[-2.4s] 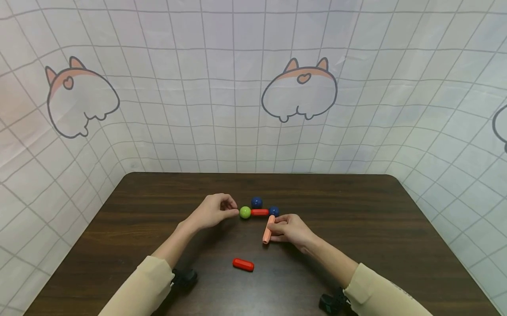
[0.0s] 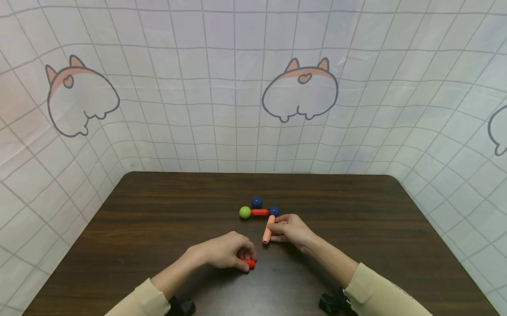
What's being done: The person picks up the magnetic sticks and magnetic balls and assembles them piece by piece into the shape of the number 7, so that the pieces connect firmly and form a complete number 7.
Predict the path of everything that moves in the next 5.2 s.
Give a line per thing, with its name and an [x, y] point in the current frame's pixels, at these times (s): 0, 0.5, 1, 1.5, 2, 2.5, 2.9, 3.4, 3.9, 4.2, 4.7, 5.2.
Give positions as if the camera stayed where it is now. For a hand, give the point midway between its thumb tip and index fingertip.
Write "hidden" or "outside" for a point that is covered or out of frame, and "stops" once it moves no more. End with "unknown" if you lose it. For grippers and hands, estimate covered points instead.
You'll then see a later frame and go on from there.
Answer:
short red magnetic stick: [246, 262] [251, 259] [255, 259] [260, 255] [261, 254] [260, 254] [256, 254] [254, 256] [252, 256] stops
left hand: [253, 261] [256, 257] [260, 251] [264, 247] [265, 245] [264, 245] [262, 247] [260, 252] [258, 254] [256, 256] [253, 243] [248, 244]

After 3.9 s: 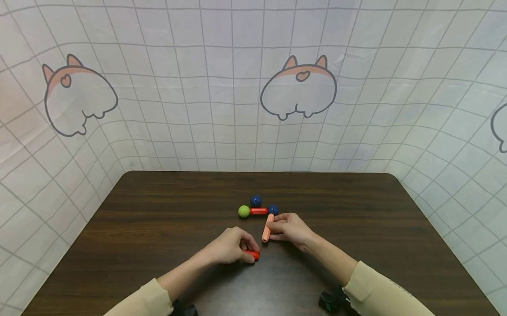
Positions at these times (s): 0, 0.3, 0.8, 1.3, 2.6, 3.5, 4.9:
short red magnetic stick: [250, 255] [248, 255] [249, 255] [248, 255] [245, 254] [249, 253] [260, 249]
left hand: [256, 253] [255, 255] [252, 242] [247, 243] [249, 250] [252, 247] [262, 242]

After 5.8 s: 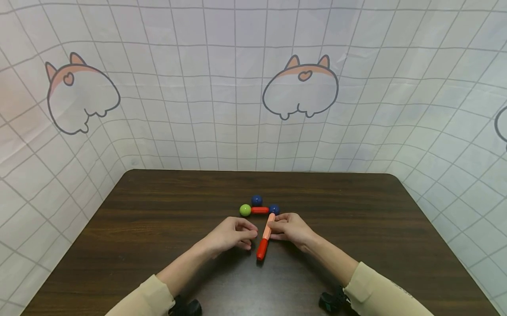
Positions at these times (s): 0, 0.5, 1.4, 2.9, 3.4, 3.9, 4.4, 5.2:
left hand: [257, 230] [253, 216] [251, 196] [258, 198] [257, 197] [255, 192] [253, 190] [251, 195]

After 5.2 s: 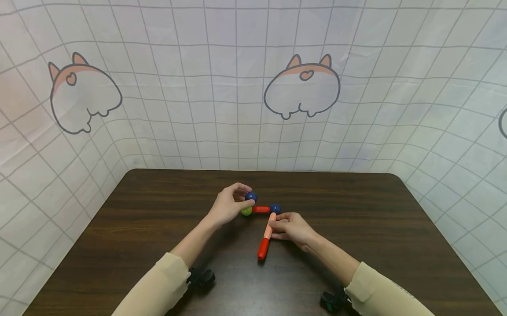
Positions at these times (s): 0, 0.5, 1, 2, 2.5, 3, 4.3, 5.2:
blue magnetic ball: [250, 197] [250, 204] [250, 215] [248, 237] [249, 249] [251, 260] [258, 266] [258, 268]
left hand: [253, 195] [253, 202] [252, 212] [250, 234] [251, 245] [253, 256] [260, 260] [261, 262]

